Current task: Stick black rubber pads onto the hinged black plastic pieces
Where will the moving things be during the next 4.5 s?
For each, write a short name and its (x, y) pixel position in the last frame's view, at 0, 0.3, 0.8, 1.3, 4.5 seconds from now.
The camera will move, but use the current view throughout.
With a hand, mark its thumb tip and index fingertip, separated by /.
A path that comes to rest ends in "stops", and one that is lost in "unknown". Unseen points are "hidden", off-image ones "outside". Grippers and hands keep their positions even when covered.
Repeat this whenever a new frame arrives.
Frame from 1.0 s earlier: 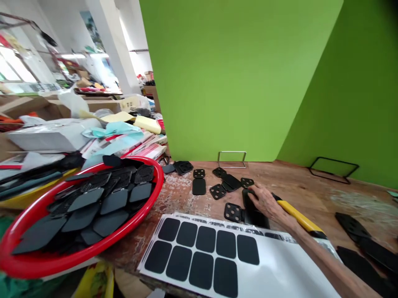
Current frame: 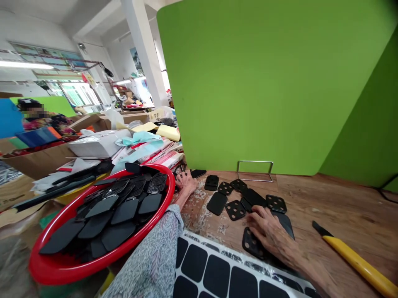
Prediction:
hinged black plastic piece with rubber pad: (195, 174) (197, 181) (228, 264) outside (147, 206)
left hand: (196, 179)/(190, 171) (201, 186)/(195, 182) (233, 253)/(233, 254) outside unknown
right hand: (254, 224)/(248, 222) (254, 224)/(249, 222) (244, 291)/(238, 282) outside (191, 190)/(192, 188)

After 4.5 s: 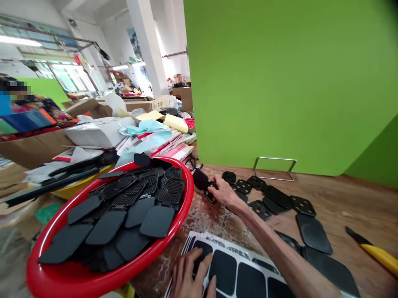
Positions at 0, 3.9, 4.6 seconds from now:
hinged black plastic piece: (206, 186) outside outside

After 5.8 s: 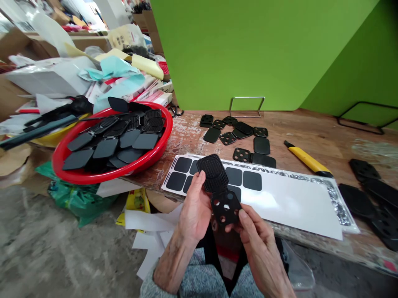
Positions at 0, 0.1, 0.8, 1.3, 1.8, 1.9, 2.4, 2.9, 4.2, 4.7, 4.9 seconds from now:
hinged black plastic piece: (219, 190) (221, 190) (264, 149) (258, 148) stops
hinged black plastic piece: (206, 121) (206, 121) (206, 121) (207, 116) (222, 119) (231, 137) (231, 181) (242, 203) (244, 210) (255, 203) (235, 195)
left hand: (209, 173)/(211, 173) (211, 174)/(213, 174) (226, 172)/(227, 170) (211, 116)/(204, 114) (224, 113)/(218, 111) (231, 129)/(225, 123) (227, 176)/(232, 170) (233, 206)/(236, 211) (219, 188)/(233, 188) (224, 189)/(235, 172) (207, 179)/(221, 166)
right hand: (240, 212)/(230, 209) (240, 211)/(229, 208) (277, 154)/(272, 157) (275, 149)/(269, 147) (266, 150)/(266, 141) (252, 159)/(257, 137) (249, 205)/(245, 182) (275, 209)/(268, 199) (268, 218)/(259, 212) (274, 210)/(259, 201) (267, 205)/(243, 197)

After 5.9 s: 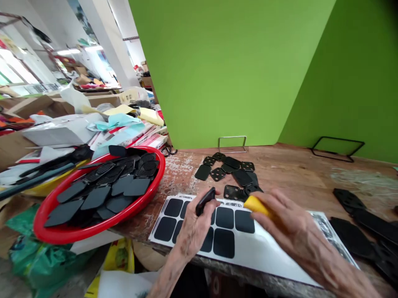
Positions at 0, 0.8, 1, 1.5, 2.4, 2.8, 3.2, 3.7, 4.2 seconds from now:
hinged black plastic piece: (206, 200) (206, 204) (202, 185) (216, 188) stops
hinged black plastic piece: (206, 167) (206, 167) (206, 167) (208, 163) (210, 204) (233, 222) (234, 241) (234, 241) (248, 181)
yellow utility knife: (262, 209) (269, 199) (288, 188) (292, 190) (300, 193) stops
left hand: (214, 199)/(219, 195) (211, 200)/(216, 193) (220, 187)/(218, 182) (213, 169)/(206, 165) (217, 196)/(220, 197) (203, 208)/(221, 212) (216, 227)/(220, 225) (216, 228)/(215, 227) (216, 191)/(214, 185)
right hand: (259, 211)/(253, 196) (261, 198)/(260, 193) (280, 185)/(281, 186) (285, 187)/(286, 186) (264, 193)/(263, 171) (251, 209)/(250, 215) (255, 223)/(250, 229) (255, 226)/(249, 232) (262, 183)/(258, 181)

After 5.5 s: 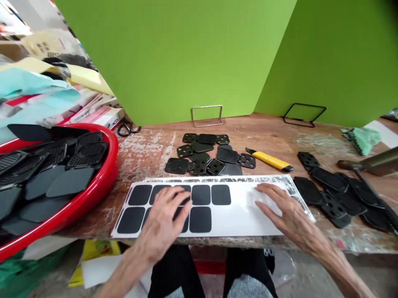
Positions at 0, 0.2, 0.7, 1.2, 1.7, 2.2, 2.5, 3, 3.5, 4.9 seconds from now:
hinged black plastic piece: (189, 167) (189, 167) (189, 167) (189, 167) (189, 167) (189, 167) (189, 168) (192, 164) (189, 204) (189, 220)
black rubber pad: (221, 195) (221, 195) (221, 195) (219, 199) (219, 200) (237, 206) (265, 227) (252, 155) (216, 188) (239, 255)
left hand: (190, 197)/(193, 190) (203, 213)/(204, 201) (209, 214)/(208, 198) (209, 214)/(208, 197) (209, 214)/(208, 197) (208, 215)/(208, 198) (186, 175)/(188, 160) (189, 173)/(191, 160) (185, 196)/(192, 195) (172, 200)/(198, 204)
right hand: (260, 202)/(255, 187) (247, 209)/(239, 202) (220, 193)/(213, 189) (220, 190)/(215, 189) (219, 189)/(215, 189) (252, 200)/(246, 203) (277, 221)/(271, 210) (244, 181)/(249, 165) (215, 208)/(222, 191) (258, 256)/(254, 240)

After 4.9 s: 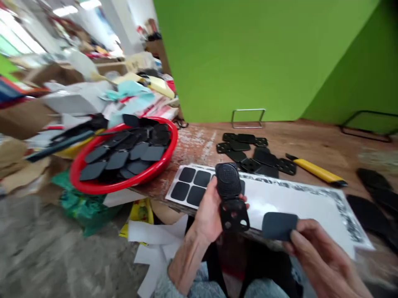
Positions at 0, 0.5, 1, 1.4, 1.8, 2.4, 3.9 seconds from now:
hinged black plastic piece: (231, 197) (237, 204) (239, 205) (240, 206) (238, 206) (237, 205) (133, 141)
black rubber pad: (279, 226) (250, 228) (245, 225) (243, 224) (241, 225) (239, 223) hidden
left hand: (219, 179)/(240, 186) (224, 181)/(248, 190) unknown
right hand: (296, 239)/(291, 231) (268, 225)/(261, 229) (261, 224)/(259, 234) (259, 224)/(257, 235) (256, 225)/(254, 234) (252, 224)/(253, 232) unknown

